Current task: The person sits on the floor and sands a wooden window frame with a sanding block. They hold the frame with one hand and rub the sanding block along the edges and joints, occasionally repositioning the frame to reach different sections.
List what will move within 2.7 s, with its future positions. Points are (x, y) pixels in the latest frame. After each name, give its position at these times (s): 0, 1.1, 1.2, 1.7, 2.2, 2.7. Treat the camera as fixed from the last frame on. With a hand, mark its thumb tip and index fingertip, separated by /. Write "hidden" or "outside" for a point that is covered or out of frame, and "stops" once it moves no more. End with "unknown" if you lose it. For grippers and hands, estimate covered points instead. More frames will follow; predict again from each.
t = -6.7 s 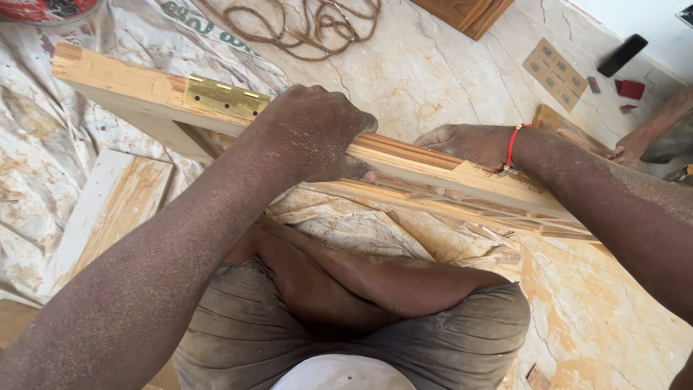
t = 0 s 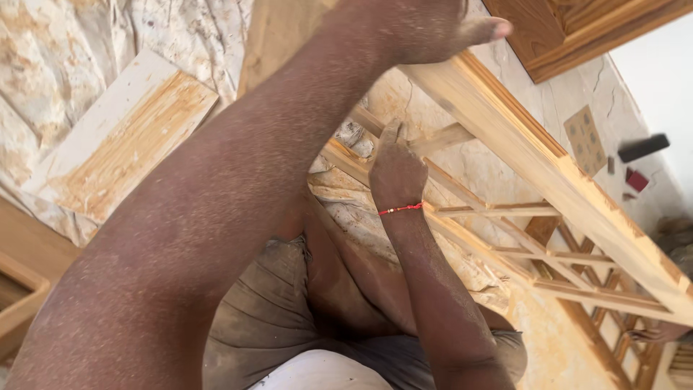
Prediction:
wooden lattice window frame: (509, 217) (495, 136) (496, 138) (468, 153) stops
left hand: (504, 29)/(459, 15) (512, 18)/(434, 9) (512, 16)/(438, 1) outside outside outside
right hand: (388, 156)/(400, 121) (423, 160)/(408, 123) (438, 147)/(432, 112) (378, 182)/(367, 160) (368, 176)/(377, 159) (363, 180)/(366, 171)

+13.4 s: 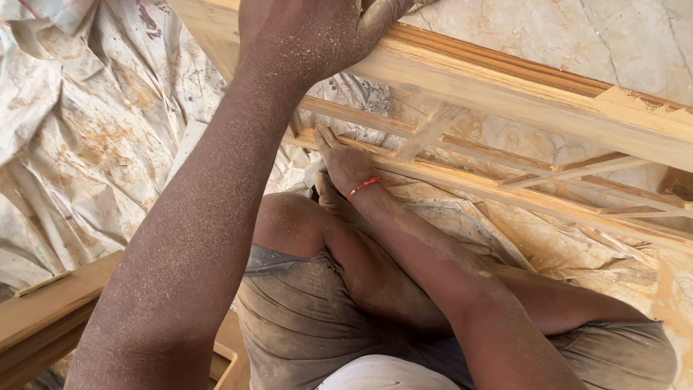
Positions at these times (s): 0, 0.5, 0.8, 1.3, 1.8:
wooden lattice window frame: hidden hidden hidden (569, 154) (540, 138)
small sanding block: (323, 134) (350, 143) (343, 167) (442, 158) (431, 144)
right hand: (339, 156)/(324, 133) (354, 156)/(341, 132) (354, 176)/(345, 162) (441, 169)/(442, 153) (432, 160)/(434, 138)

